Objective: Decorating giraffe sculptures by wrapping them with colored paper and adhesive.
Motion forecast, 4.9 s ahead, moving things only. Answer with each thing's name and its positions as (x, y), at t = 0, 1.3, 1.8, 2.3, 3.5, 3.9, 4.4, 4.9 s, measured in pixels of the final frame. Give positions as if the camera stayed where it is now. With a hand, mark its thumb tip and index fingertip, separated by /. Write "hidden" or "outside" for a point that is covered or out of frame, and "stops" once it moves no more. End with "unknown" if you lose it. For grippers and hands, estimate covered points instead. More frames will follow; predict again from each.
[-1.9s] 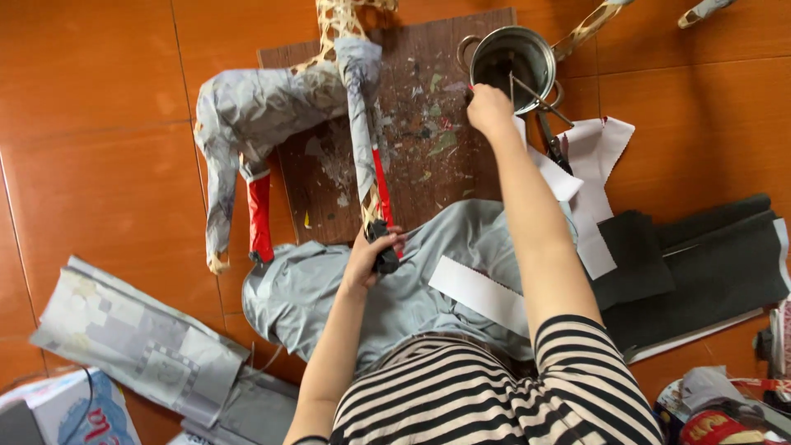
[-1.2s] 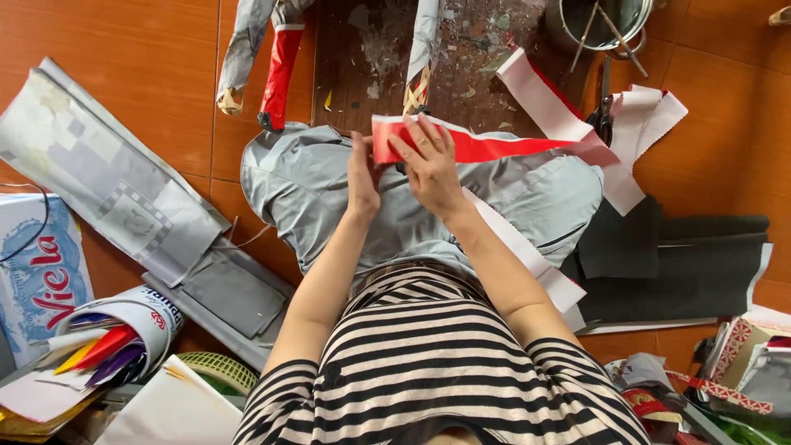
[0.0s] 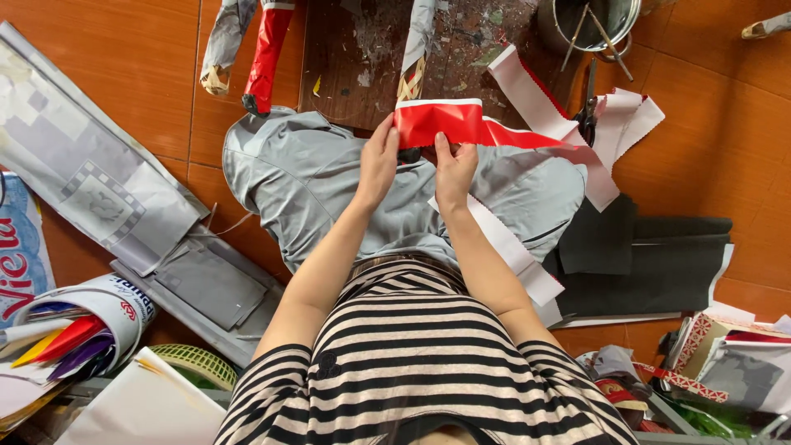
paper-covered giraffe sculpture: (419, 35) (425, 31) (423, 32) (418, 31) (426, 22) outside outside outside
red paper strip with white back: (463, 126) (458, 132) outside (500, 100) outside (463, 96) (447, 115) (392, 120)
left hand: (396, 130)/(393, 114) (395, 126)/(395, 106) (377, 14)/outside (416, 109)/(398, 89) (388, 0)/outside (414, 88)/(405, 51) (406, 111)/(397, 94) (400, 92)/(349, 40)
right hand: (440, 132)/(441, 128) (395, 118)/(395, 113) (383, 130)/(422, 82) (429, 112)/(423, 120) (393, 106)/(418, 80) (425, 98)/(418, 108) (413, 95)/(411, 96) (390, 87)/(388, 88)

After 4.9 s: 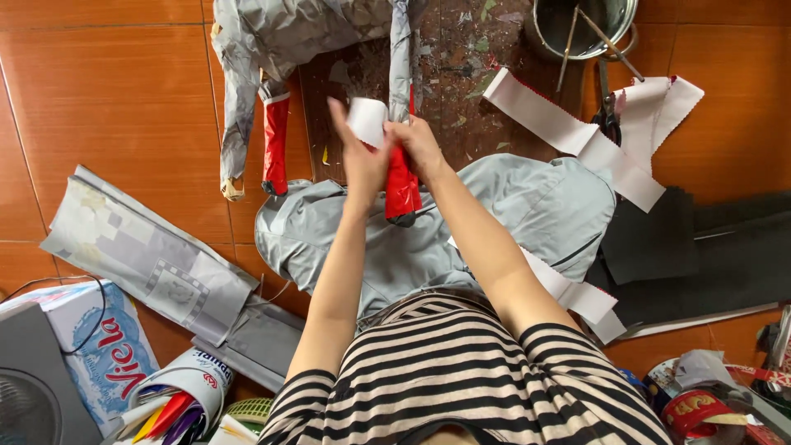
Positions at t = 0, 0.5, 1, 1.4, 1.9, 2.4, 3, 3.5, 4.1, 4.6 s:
paper-covered giraffe sculpture: (340, 22) (341, 24) (334, 17) (331, 10) (326, 11) (323, 4) (325, 3) (322, 15) (330, 28) (329, 27)
red paper strip with white back: (393, 155) (437, 102) (419, 100) (395, 132) (396, 133) (391, 151) (392, 139) (386, 158) stops
wooden glue brush: (567, 49) (567, 49) (567, 49) (567, 49) (567, 49) (567, 49) (567, 49) (555, 32) (509, 66) hidden
left hand: (389, 131)/(332, 99) (417, 102)/(381, 55) (405, 126)/(387, 100) (411, 139)/(363, 86) (415, 64)/outside (395, 88)/(377, 64) (371, 58)/(323, 18) (380, 62)/(371, 28) (372, 66)/(370, 33) (388, 96)/(387, 44)
right hand: (386, 125)/(385, 126) (421, 113)/(411, 122) (403, 105)/(406, 104) (384, 84)/(378, 85) (404, 79)/(400, 84) (404, 72)/(397, 84) (395, 33)/(386, 50) (546, 89)/(550, 61) (517, 108)/(502, 113) (463, 122)/(452, 103)

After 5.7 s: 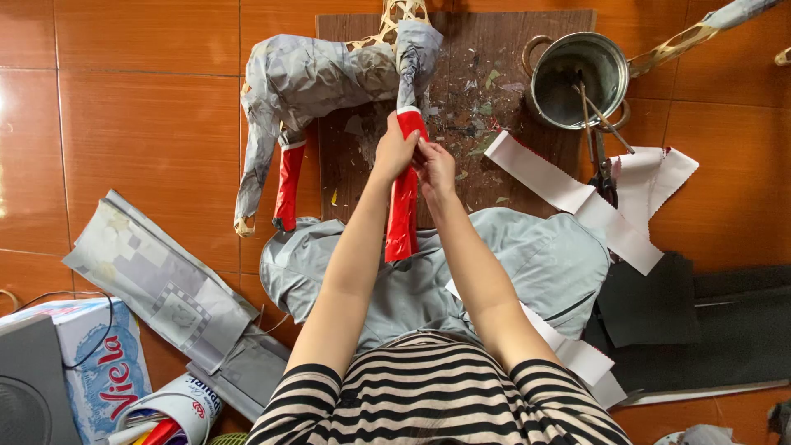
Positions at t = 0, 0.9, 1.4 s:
paper-covered giraffe sculpture: (356, 77) (367, 82) (345, 116)
red paper strip with white back: (404, 192) (414, 197) (489, 183)
left hand: (417, 129)/(403, 111) (221, 248)/(240, 229) (300, 232)/(315, 221)
right hand: (425, 138)/(423, 141) (433, 190)/(400, 204) (540, 255)/(535, 235)

